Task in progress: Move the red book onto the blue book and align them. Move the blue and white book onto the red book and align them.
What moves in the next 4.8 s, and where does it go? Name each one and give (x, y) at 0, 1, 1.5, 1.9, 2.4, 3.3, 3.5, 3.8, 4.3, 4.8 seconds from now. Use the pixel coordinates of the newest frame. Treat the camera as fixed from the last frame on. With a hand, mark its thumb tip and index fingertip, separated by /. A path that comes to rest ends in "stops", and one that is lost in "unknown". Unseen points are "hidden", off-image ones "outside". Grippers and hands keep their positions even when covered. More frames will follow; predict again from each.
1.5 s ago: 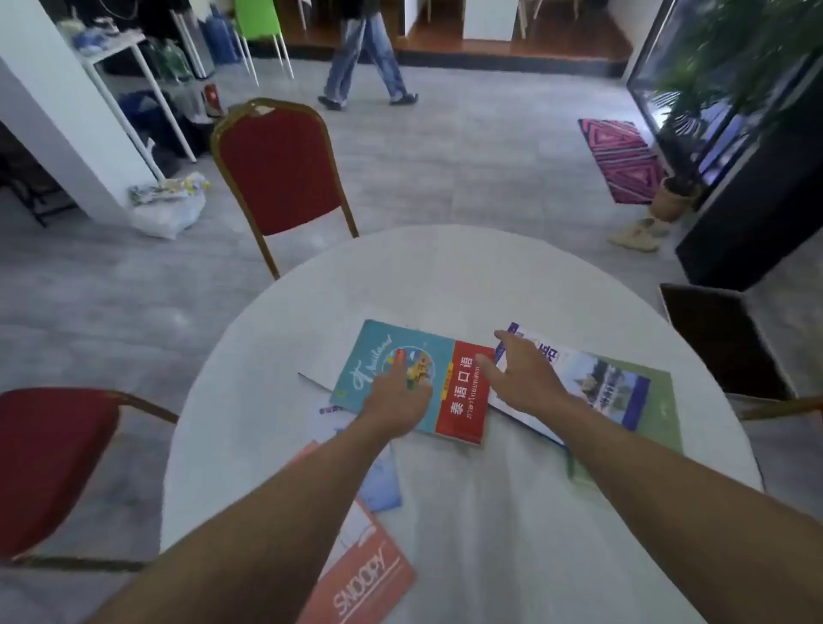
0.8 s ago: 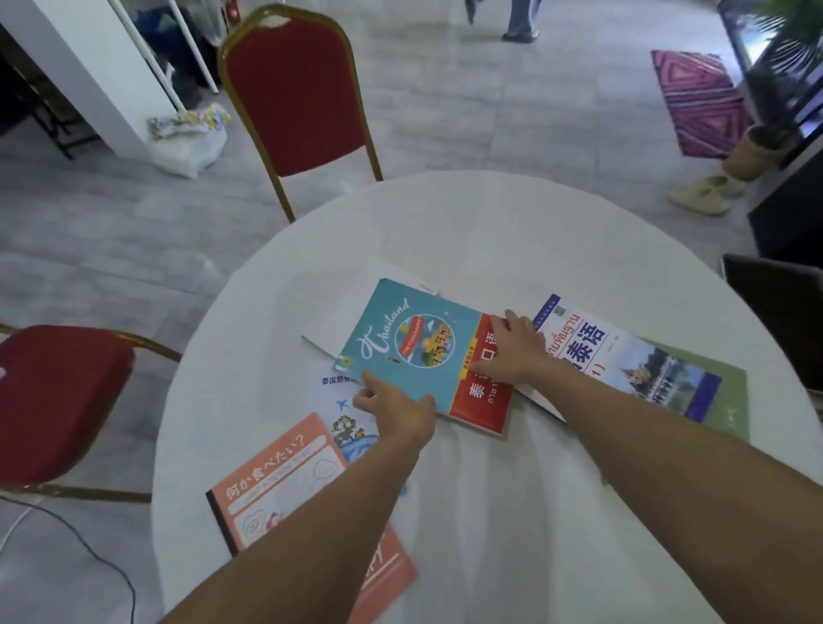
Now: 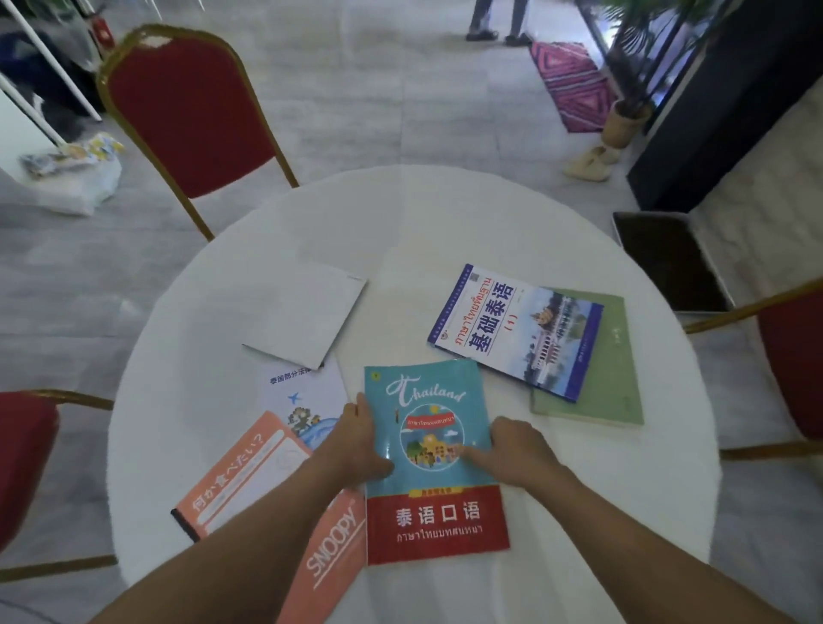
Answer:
teal and red Thailand book: (432, 459) (463, 487) (460, 492) (460, 492) (460, 492) (460, 492) (460, 492) hidden hidden hidden
blue and white Thai textbook: (517, 332) (517, 332) (518, 326) (506, 351) (464, 420) (470, 499) (468, 504) stops
left hand: (394, 466)/(362, 394) (446, 437)/(423, 396) (473, 387)/(451, 375) (472, 381)/(465, 388) (411, 413)/(404, 393) (410, 490)/(390, 416) (411, 498)/(387, 424) (418, 490)/(387, 428) (427, 489)/(387, 431) (423, 488)/(397, 447)
right hand: (457, 450)/(487, 438) (512, 422)/(518, 395) (542, 394)/(540, 357) (514, 458)/(511, 421) (486, 414)/(509, 396) (485, 483)/(501, 446) (487, 494)/(501, 459) (483, 475)/(496, 450) (488, 472)/(501, 439) (486, 467)/(516, 420)

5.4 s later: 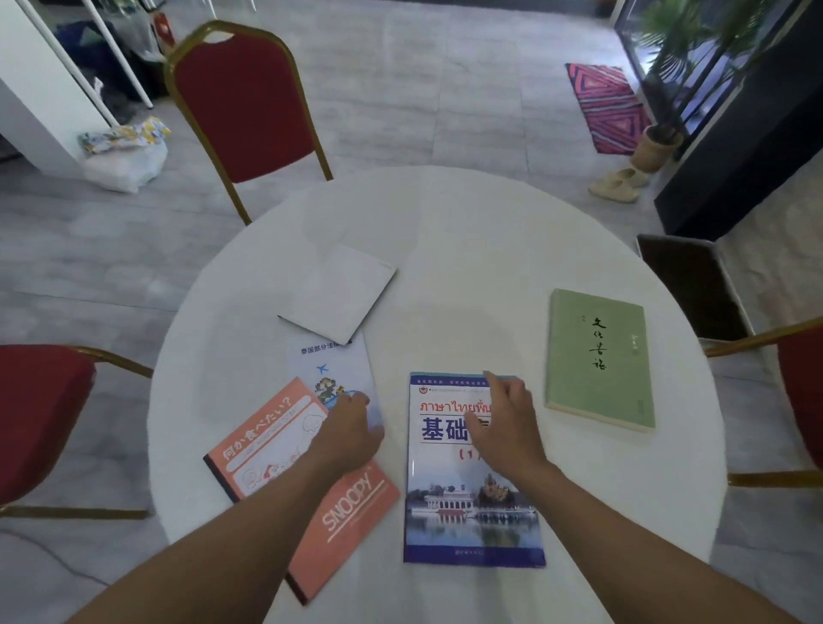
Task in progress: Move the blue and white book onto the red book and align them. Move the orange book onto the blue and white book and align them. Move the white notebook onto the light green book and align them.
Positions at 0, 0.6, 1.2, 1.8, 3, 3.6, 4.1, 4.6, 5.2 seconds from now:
orange Snoopy notebook: (293, 479) (302, 485) (408, 415) (472, 472) stops
white notebook: (339, 295) (339, 295) (339, 295) (339, 295) (339, 295) (339, 295) (337, 293) (344, 287) (487, 293)
light blue booklet with whale picture: (336, 380) (336, 380) (336, 380) (336, 380) (336, 380) (336, 380) (334, 390) (336, 387) (376, 334)
left hand: (380, 422)/(364, 398) (262, 518)/(236, 512) (357, 410)/(359, 390) (422, 459)/(407, 425) (427, 452)/(418, 428) (340, 395)/(302, 388) (337, 390)/(293, 391) (328, 387)/(304, 384) (352, 325)/(348, 301)
right hand: (467, 410)/(487, 372) (332, 469)/(343, 440) (442, 395)/(452, 383) (509, 452)/(518, 441) (505, 449)/(515, 440) (427, 359)/(448, 340) (332, 315)/(360, 322) (364, 320)/(360, 317) (507, 330)/(502, 314)

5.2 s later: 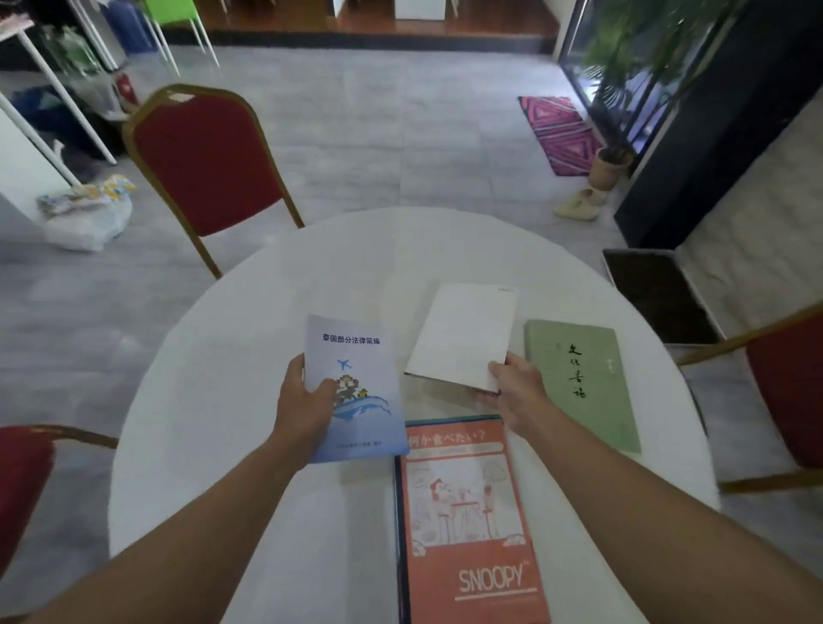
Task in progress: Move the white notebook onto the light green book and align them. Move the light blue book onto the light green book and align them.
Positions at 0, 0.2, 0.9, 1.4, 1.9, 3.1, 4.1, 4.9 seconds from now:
blue and white Thai textbook: (472, 439) (472, 439) (472, 439) (472, 439) (472, 439) (472, 439) (472, 439) (423, 620)
white notebook: (463, 335) (546, 352) (583, 382) (585, 380) (626, 384) hidden hidden hidden
light blue booklet with whale picture: (354, 389) (420, 393) (439, 445) (452, 437) (585, 383) (589, 381) (593, 390) (593, 390)
left hand: (328, 383)/(322, 358) (394, 383)/(389, 358) (415, 433)/(409, 416) (427, 418)/(424, 405) (560, 375)/(557, 360) (564, 390)/(541, 363) (426, 469)/(390, 433) (438, 467)/(405, 460)
right hand: (487, 371)/(480, 355) (573, 392)/(568, 372) (563, 419)/(594, 393) (572, 415)/(599, 387) (646, 401)/(637, 401) (622, 411)/(633, 401) (482, 488)/(510, 474) (482, 486)/(508, 479)

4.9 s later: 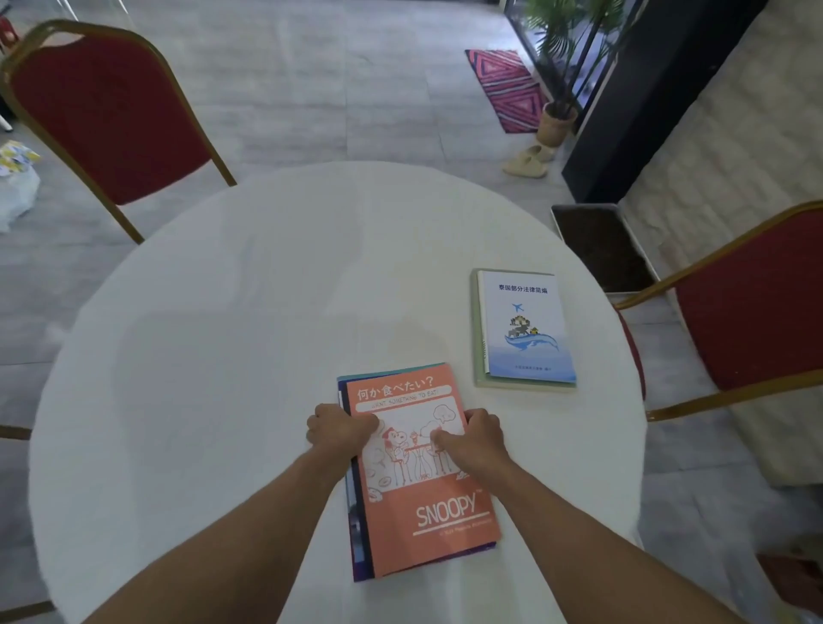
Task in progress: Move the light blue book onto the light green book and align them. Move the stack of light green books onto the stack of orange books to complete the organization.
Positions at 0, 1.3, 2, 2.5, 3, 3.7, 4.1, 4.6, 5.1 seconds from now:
teal and red Thailand book: hidden (392, 296) (389, 310) (394, 315) (394, 303) (381, 272) (367, 366) (364, 382) hidden
blue and white Thai textbook: (361, 556) (392, 310) (389, 324) (394, 327) (394, 318) (381, 283) hidden hidden hidden
orange Snoopy notebook: (419, 466) (400, 362) (398, 370) (398, 371) (399, 367) (391, 369) (384, 461) (383, 474) (397, 457)
left hand: (383, 418)/(352, 415) (350, 372)/(344, 340) (339, 385)/(342, 349) (341, 385)/(342, 346) (340, 382)/(342, 342) (341, 379)/(337, 343) (335, 472)/(323, 447) (339, 484)/(325, 451) (418, 370)/(393, 345)
right hand: (427, 430)/(454, 422) (436, 360)/(447, 337) (447, 380)/(442, 355) (447, 381)/(441, 350) (448, 377)/(444, 347) (442, 377)/(444, 340) (428, 452)/(426, 433) (415, 472)/(417, 454) (489, 377)/(496, 362)

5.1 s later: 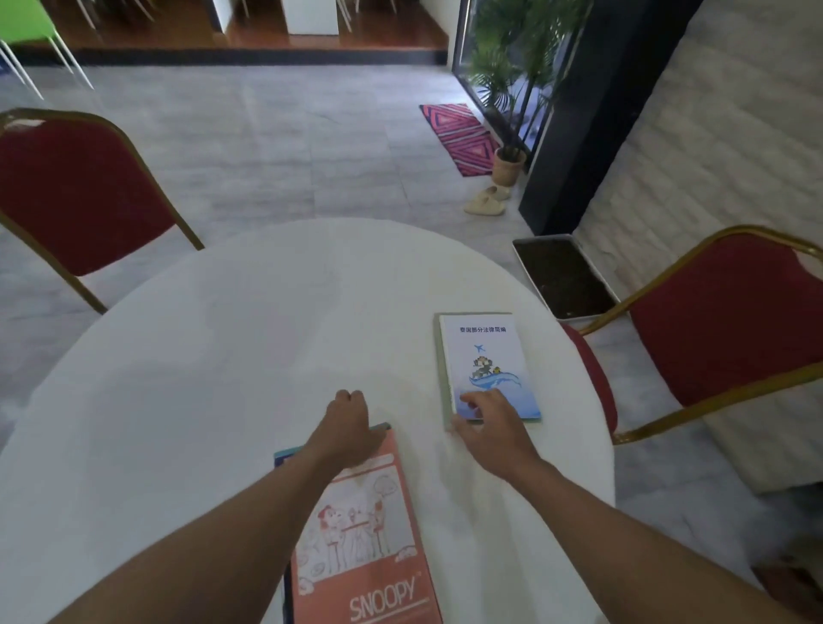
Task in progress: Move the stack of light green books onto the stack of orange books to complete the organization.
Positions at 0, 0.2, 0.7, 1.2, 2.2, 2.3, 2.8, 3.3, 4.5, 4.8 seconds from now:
light blue booklet with whale picture: (487, 365) (487, 365) (487, 365) (479, 384) (476, 388) (476, 394) (475, 395) (473, 383) (488, 415) (488, 415)
light green book: (441, 371) (441, 371) (440, 350) (431, 352) (479, 349) (479, 353) (478, 352) (478, 308) (441, 394) (441, 394)
left hand: (385, 423)/(360, 398) (423, 391)/(396, 381) (461, 377)/(439, 376) (455, 390)/(442, 387) (442, 389)/(439, 347) (443, 394)/(440, 350) (440, 397)/(440, 351) (439, 382)/(436, 365) (341, 434)/(314, 420) (316, 507)/(281, 499)
right hand: (455, 422)/(461, 406) (489, 384)/(496, 371) (497, 376)/(513, 380) (489, 403)/(506, 385) (510, 399)/(519, 372) (507, 404)/(517, 376) (508, 407)/(516, 376) (505, 395)/(507, 376) (401, 441)/(416, 413) (370, 506)/(396, 467)

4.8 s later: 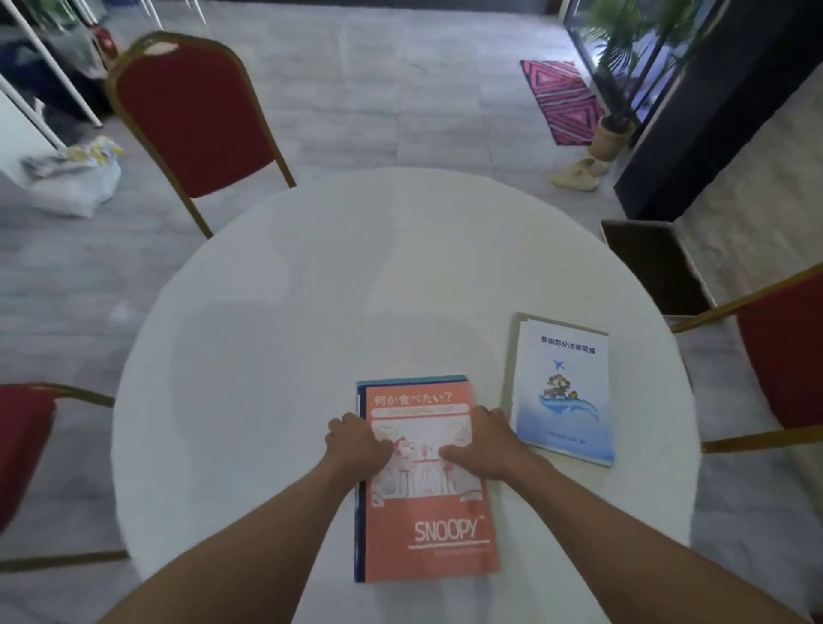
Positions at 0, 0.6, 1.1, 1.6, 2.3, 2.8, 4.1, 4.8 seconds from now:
orange Snoopy notebook: (424, 473) (422, 473) (409, 384) (411, 334) (407, 324) (372, 275) stops
light blue booklet with whale picture: (562, 390) (562, 390) (562, 390) (562, 390) (562, 390) (557, 395) (420, 318) (410, 324)
light green book: (513, 373) (513, 373) (513, 373) (513, 373) (513, 373) (509, 354) (423, 258) (414, 268)
left hand: (391, 436)/(358, 423) (378, 440)/(364, 432) (373, 343)/(360, 338) (380, 294)/(359, 278) (398, 295)/(379, 266) (536, 367)/(501, 358) (390, 303)/(377, 294) (383, 305)/(380, 295)
right hand: (442, 447)/(468, 418) (439, 444)/(467, 416) (448, 349)/(439, 336) (447, 301)/(457, 296) (456, 296)/(483, 279) (592, 375)/(623, 376) (442, 306)/(454, 309) (429, 306)/(449, 309)

